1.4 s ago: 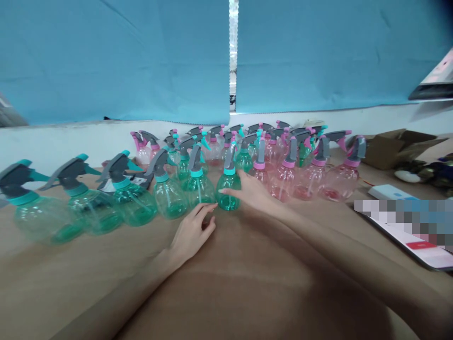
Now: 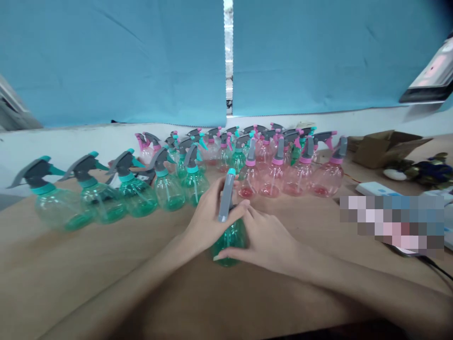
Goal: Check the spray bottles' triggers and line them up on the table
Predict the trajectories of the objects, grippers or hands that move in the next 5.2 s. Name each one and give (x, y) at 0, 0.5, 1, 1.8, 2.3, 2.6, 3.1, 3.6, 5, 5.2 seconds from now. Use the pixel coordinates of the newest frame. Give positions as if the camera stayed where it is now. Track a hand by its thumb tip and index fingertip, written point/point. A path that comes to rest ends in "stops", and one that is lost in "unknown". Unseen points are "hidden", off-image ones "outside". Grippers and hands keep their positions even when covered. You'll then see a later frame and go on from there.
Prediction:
green spray bottle with grey trigger head: (228, 230) (220, 221) (217, 212) stops
left hand: (244, 202)/(240, 179) (225, 200)/(230, 185) (224, 190)/(227, 190) (225, 194)/(230, 180) (226, 192)/(230, 178) (227, 191)/(230, 178) (227, 191)/(230, 178) (224, 191)/(228, 191) (225, 191)/(229, 180) (225, 191)/(229, 181)
right hand: (217, 257)/(229, 210) (237, 236)/(241, 212) (244, 236)/(238, 211) (247, 234)/(240, 211) stops

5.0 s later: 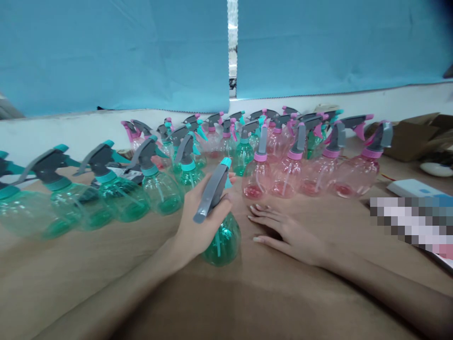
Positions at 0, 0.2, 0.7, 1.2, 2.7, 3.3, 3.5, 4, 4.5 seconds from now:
left hand: (229, 197)/(234, 182) (228, 197)/(234, 182) (228, 197)/(233, 183) (226, 201)/(233, 192) (231, 198)/(235, 184) (230, 198)/(236, 182) (231, 197)/(235, 183) (231, 197)/(235, 183) (232, 196)/(234, 198)

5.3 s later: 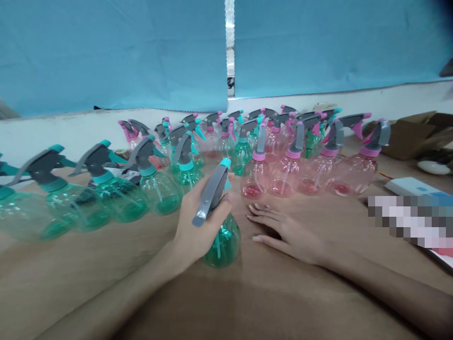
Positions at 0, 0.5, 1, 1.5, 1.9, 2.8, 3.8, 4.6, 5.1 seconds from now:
green spray bottle with grey trigger head: (219, 227) (219, 227) (219, 228) (219, 228) (217, 228) (216, 240) (179, 260) (209, 182) (211, 177)
left hand: (230, 194)/(234, 179) (229, 194)/(232, 181) (231, 195)/(233, 182) (230, 194)/(232, 183) (232, 191)/(234, 191) (232, 190)/(232, 179) (229, 210)/(217, 173) (187, 226)/(190, 212) (200, 218)/(205, 207)

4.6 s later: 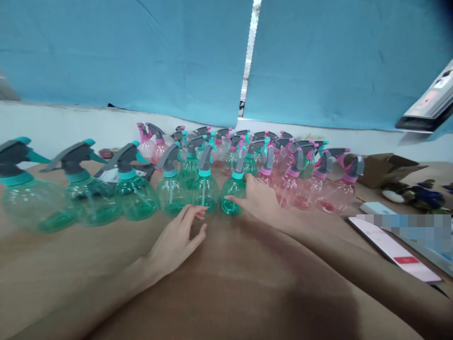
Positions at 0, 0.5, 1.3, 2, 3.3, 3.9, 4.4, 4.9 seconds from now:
green spray bottle with grey trigger head: (234, 186) (237, 182) (251, 167) stops
pink spray bottle with grey trigger head: (265, 177) (265, 177) (263, 180) (277, 212) (242, 234) (249, 225) stops
left hand: (203, 225)/(207, 213) (214, 219)/(219, 210) (236, 231)/(243, 220) (267, 219)/(261, 201) (244, 206)/(248, 198) (251, 208)/(250, 200) (248, 206)/(246, 205) (246, 205)/(246, 202)
right hand: (228, 196)/(242, 183) (231, 194)/(246, 171) (256, 185)/(270, 171) (265, 220)/(273, 201) (261, 258)/(251, 227) unknown

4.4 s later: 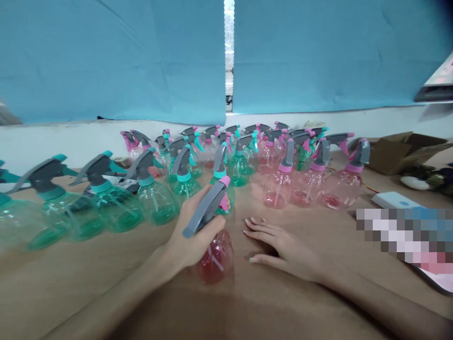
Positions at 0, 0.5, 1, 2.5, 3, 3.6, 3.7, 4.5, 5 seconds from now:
left hand: (221, 216)/(218, 216) (220, 215)/(219, 212) (223, 215)/(226, 200) (224, 213)/(228, 198) (223, 213)/(231, 197) (222, 219)/(225, 216) (223, 221)/(225, 217) (224, 213)/(229, 200) (223, 212)/(230, 201)

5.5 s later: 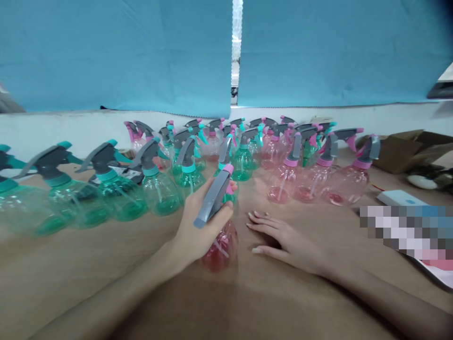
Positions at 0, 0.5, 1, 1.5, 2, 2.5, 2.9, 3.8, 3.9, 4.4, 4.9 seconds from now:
left hand: (229, 204)/(233, 190) (229, 204)/(235, 191) (228, 207)/(230, 205) (227, 203)/(232, 197) (229, 203)/(236, 189) (229, 203)/(236, 189) (229, 203)/(234, 196) (229, 203)/(231, 198) (229, 205)/(230, 203) (227, 205)/(231, 201) (230, 204)/(235, 187)

